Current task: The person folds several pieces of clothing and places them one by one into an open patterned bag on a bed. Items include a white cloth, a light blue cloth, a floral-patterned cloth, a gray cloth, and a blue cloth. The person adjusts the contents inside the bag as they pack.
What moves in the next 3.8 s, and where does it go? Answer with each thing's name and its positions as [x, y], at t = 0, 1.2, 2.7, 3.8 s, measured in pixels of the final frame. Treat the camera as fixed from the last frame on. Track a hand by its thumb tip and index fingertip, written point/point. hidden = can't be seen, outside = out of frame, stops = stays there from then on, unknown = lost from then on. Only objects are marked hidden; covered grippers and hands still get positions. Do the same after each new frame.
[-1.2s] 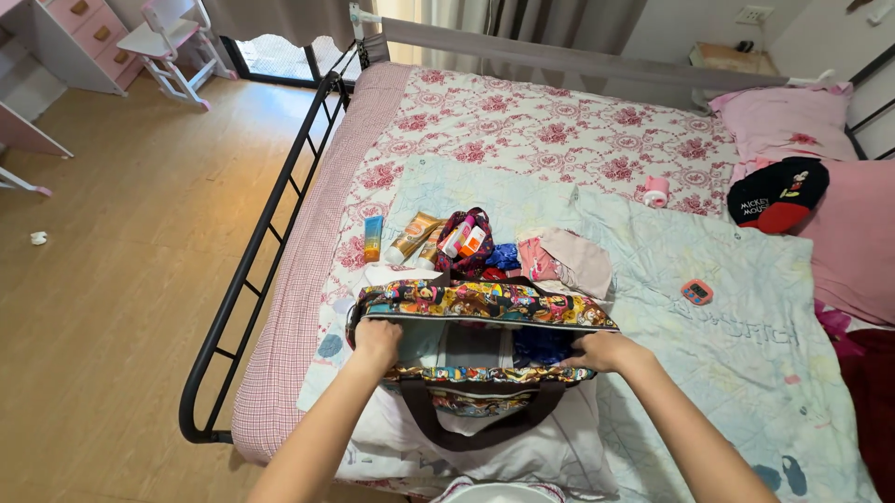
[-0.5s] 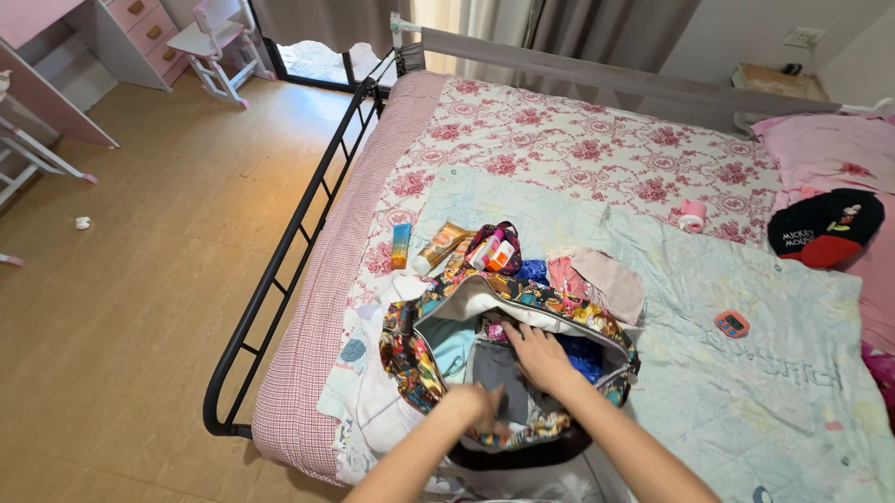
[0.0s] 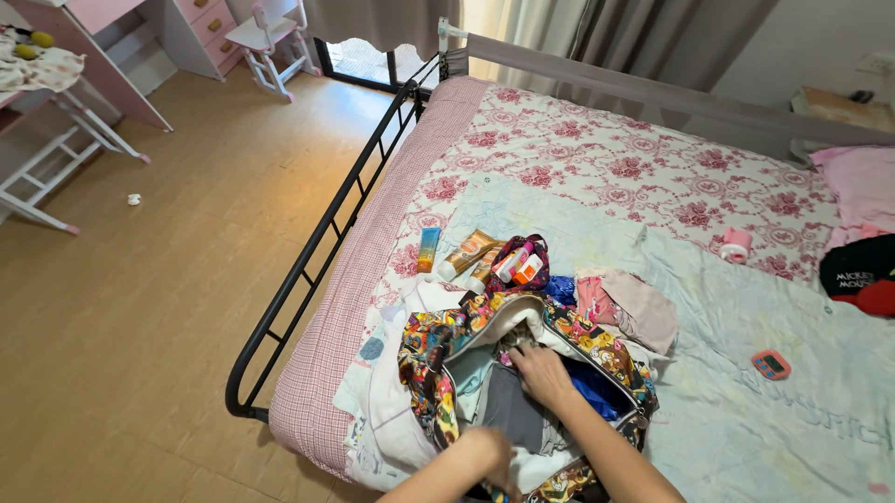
colorful patterned bag: [520, 398] [530, 395] [527, 412] [539, 404]
left hand: [512, 482]/[506, 450] [422, 342]/[427, 324] [447, 337]/[460, 327] [552, 331]/[545, 301]
right hand: [520, 367]/[513, 349] [631, 414]/[609, 376] [635, 367]/[641, 353] [617, 374]/[627, 327]

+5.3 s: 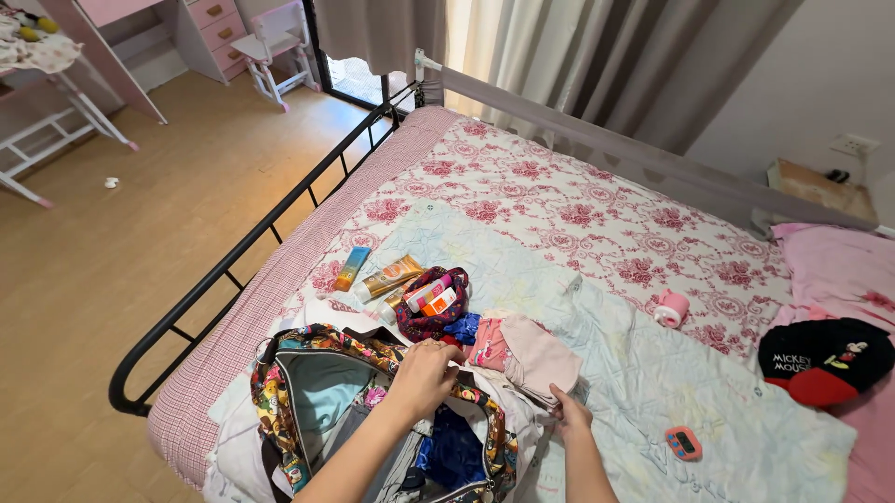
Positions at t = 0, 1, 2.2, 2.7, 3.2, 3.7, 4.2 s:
colorful patterned bag: [380, 419] [368, 417] [331, 453] stops
pale pink bra top: [538, 358] [488, 343] [465, 271] [352, 320] [364, 351] [353, 365] [351, 406]
left hand: [455, 370]/[458, 360] [441, 386]/[446, 379] [407, 305]/[425, 281] [306, 346]/[335, 383] [223, 312]/[236, 302] [214, 310]/[218, 282] [284, 409]/[292, 390]
right hand: [549, 379]/[557, 390] [508, 379]/[515, 373] [475, 311]/[476, 291] [318, 374]/[349, 322] [467, 385]/[459, 368] [456, 408]/[453, 390] [347, 427]/[362, 397]

